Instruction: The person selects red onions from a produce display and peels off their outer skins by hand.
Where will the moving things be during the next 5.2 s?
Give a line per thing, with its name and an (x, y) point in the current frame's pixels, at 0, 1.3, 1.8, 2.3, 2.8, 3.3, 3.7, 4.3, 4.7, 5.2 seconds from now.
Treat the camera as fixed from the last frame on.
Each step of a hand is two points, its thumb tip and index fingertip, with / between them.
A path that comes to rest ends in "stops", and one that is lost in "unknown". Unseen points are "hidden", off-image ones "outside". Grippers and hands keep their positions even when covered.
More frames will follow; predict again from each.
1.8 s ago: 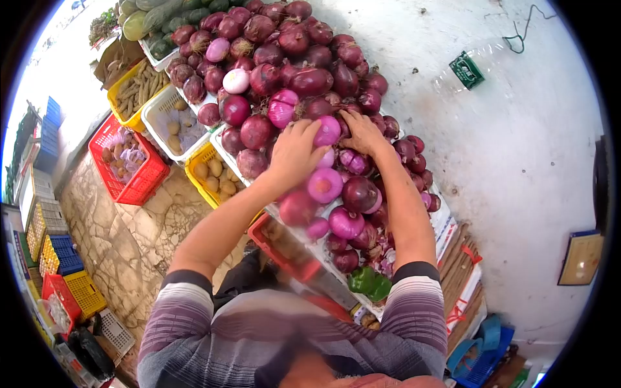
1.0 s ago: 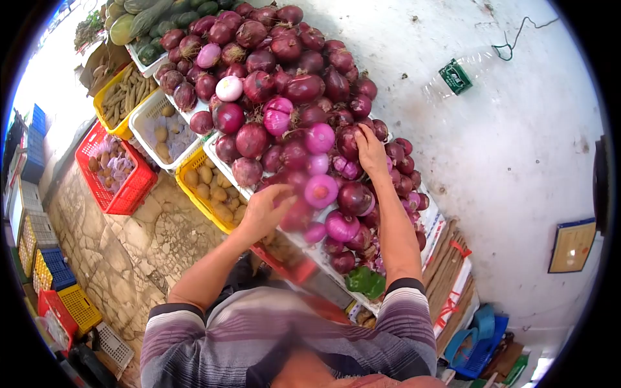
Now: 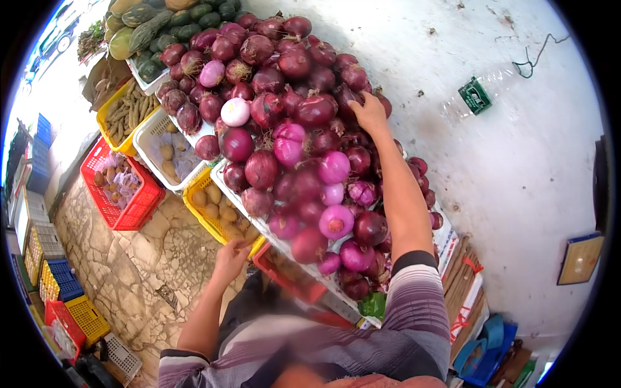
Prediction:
large red onion: (316, 110) (316, 110) (315, 111) (318, 113) (358, 105) (322, 182) (320, 192) (334, 204) (381, 235) (406, 270)
left hand: (248, 248)/(243, 242) (253, 246)/(248, 240) (228, 264)/(226, 261) (224, 264)/(223, 260) (246, 230)/(246, 221) (326, 193)/(311, 156) (311, 190)/(309, 166) (327, 201)/(327, 178) (379, 230)/(383, 212) (411, 264)/(412, 252)
right hand: (349, 100)/(364, 93) (366, 119)/(380, 113) (318, 94)/(333, 101) (321, 97)/(335, 101) (365, 91)/(361, 92) (348, 180)/(339, 165) (324, 205)/(340, 172) (341, 215)/(359, 186) (383, 242)/(394, 217) (414, 273)/(415, 254)

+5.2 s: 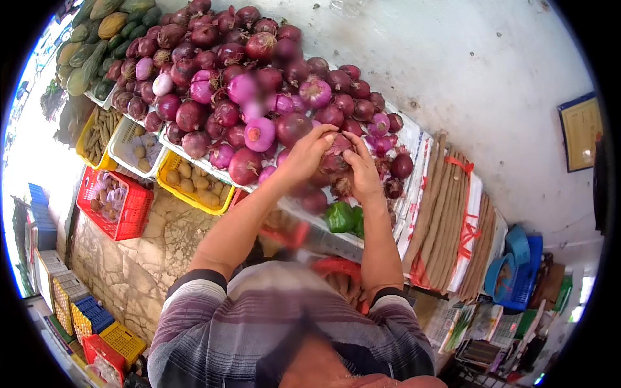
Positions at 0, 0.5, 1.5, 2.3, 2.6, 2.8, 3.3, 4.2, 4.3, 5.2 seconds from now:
large red onion: (335, 153) (359, 164) (371, 186) (377, 192) (379, 195) (381, 194) (383, 195) (404, 192) (401, 191) (394, 186)
left hand: (330, 139)/(334, 131) (367, 180)/(356, 142) (370, 169)/(372, 162) (378, 181)/(373, 180) (378, 184)/(379, 179) (379, 181)/(378, 176) (372, 171)/(370, 172) (357, 164)/(354, 159) (371, 168)/(369, 163) (387, 187)/(384, 167)
right hand: (345, 153)/(342, 135) (369, 170)/(369, 151) (382, 184)/(382, 169) (371, 195)/(386, 176) (370, 201)/(388, 180) (371, 203)/(390, 181) (377, 205)/(395, 182) (406, 201)/(416, 183) (402, 199)/(413, 182) (394, 198)/(407, 181)

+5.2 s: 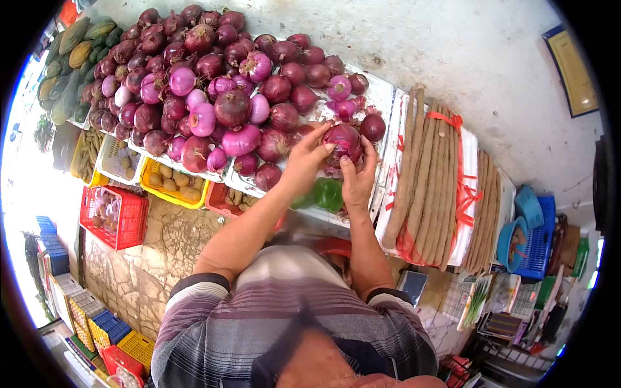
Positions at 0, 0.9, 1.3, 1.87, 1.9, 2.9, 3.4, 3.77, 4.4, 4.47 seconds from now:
large red onion: (342, 145) (337, 146) (335, 147) (339, 154) (339, 155) (337, 158) (334, 156) (337, 160) (346, 164) (345, 164)
left hand: (331, 147)/(330, 125) (321, 142)/(327, 129) (314, 135)/(324, 128) (345, 155)/(337, 134) (348, 158)/(338, 134) (343, 174)/(338, 133) (332, 165)/(330, 131) (334, 172)/(330, 137) (343, 181)/(336, 141) (343, 183)/(337, 142)
right hand: (343, 159)/(360, 136) (333, 166)/(351, 140) (330, 163)/(350, 139) (359, 161)/(357, 144) (361, 161)/(357, 144) (359, 154)/(359, 142) (350, 153)/(351, 138) (359, 149)/(353, 141) (365, 145)/(347, 136) (364, 145)/(347, 136)

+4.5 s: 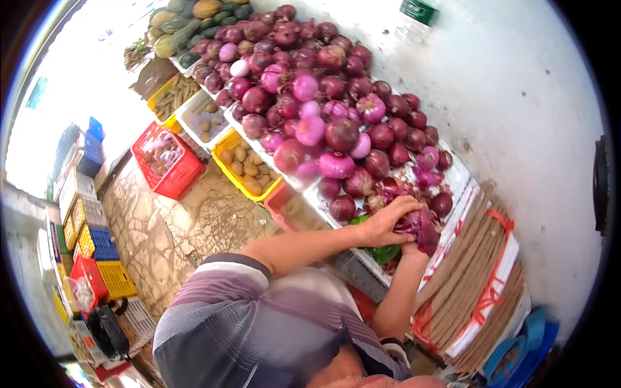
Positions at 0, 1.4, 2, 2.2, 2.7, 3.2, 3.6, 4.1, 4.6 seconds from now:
large red onion: (414, 225) (410, 211) (406, 209) (405, 209) (403, 216) (401, 224) (397, 222) (392, 206) (392, 198)
left hand: (410, 240)/(421, 205) (408, 203)/(417, 190) (404, 194)/(410, 190) (403, 192)/(408, 190) (402, 204)/(404, 197) (405, 213)/(402, 203) (402, 210)/(401, 199) (387, 188)/(391, 182) (387, 181)/(390, 177)
right hand: (433, 217)/(423, 203) (425, 219)/(430, 201) (413, 218)/(419, 200) (401, 221)/(414, 202) (415, 213)/(415, 204) (410, 213)/(409, 207) (414, 212)/(410, 208) (416, 215)/(415, 217) (418, 217)/(424, 214)

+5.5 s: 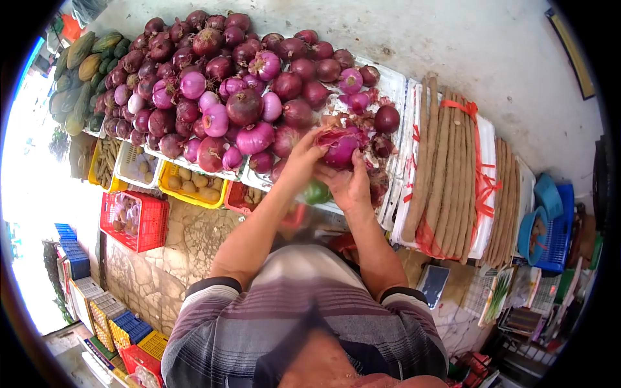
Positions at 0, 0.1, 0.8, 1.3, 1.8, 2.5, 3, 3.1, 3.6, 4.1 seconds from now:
large red onion: (340, 149) (339, 150) (336, 160) (335, 165) (339, 157) (342, 165) (342, 162) (344, 162) stops
left hand: (325, 148)/(329, 130) (324, 149)/(329, 131) (323, 148)/(331, 137) (331, 148)/(340, 142) (331, 139)/(336, 131) (341, 156)/(341, 141) (340, 157)/(337, 138) (340, 153)/(337, 136) (344, 157)/(352, 144) (345, 165)/(341, 146)
right hand: (361, 150)/(331, 141) (359, 151)/(334, 142) (339, 165)/(346, 144) (329, 182)/(348, 143) (347, 163)/(358, 135) (359, 164)/(357, 143) (358, 152)/(354, 141) (370, 152)/(360, 140) (369, 165)/(372, 145) (372, 167)/(370, 146)

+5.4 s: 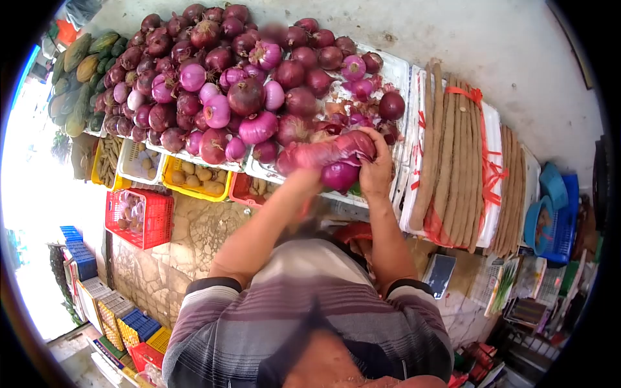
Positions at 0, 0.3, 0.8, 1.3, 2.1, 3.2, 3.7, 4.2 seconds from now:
large red onion: (340, 170) (334, 175) (314, 153) (335, 155) (330, 164) (331, 167) stops
left hand: (337, 145)/(344, 138) (325, 149)/(344, 159) (295, 137)/(313, 127) (326, 147)/(334, 133) (321, 155)/(321, 152) (322, 144)/(331, 142) (328, 141)/(336, 147) (331, 145)/(335, 147)
right hand: (359, 152)/(359, 128) (356, 123)/(356, 121) (357, 137)/(369, 124) (325, 169)/(350, 135) (322, 174)/(340, 143) (348, 160)/(349, 150) (345, 169)/(349, 164) (345, 164)/(350, 162)

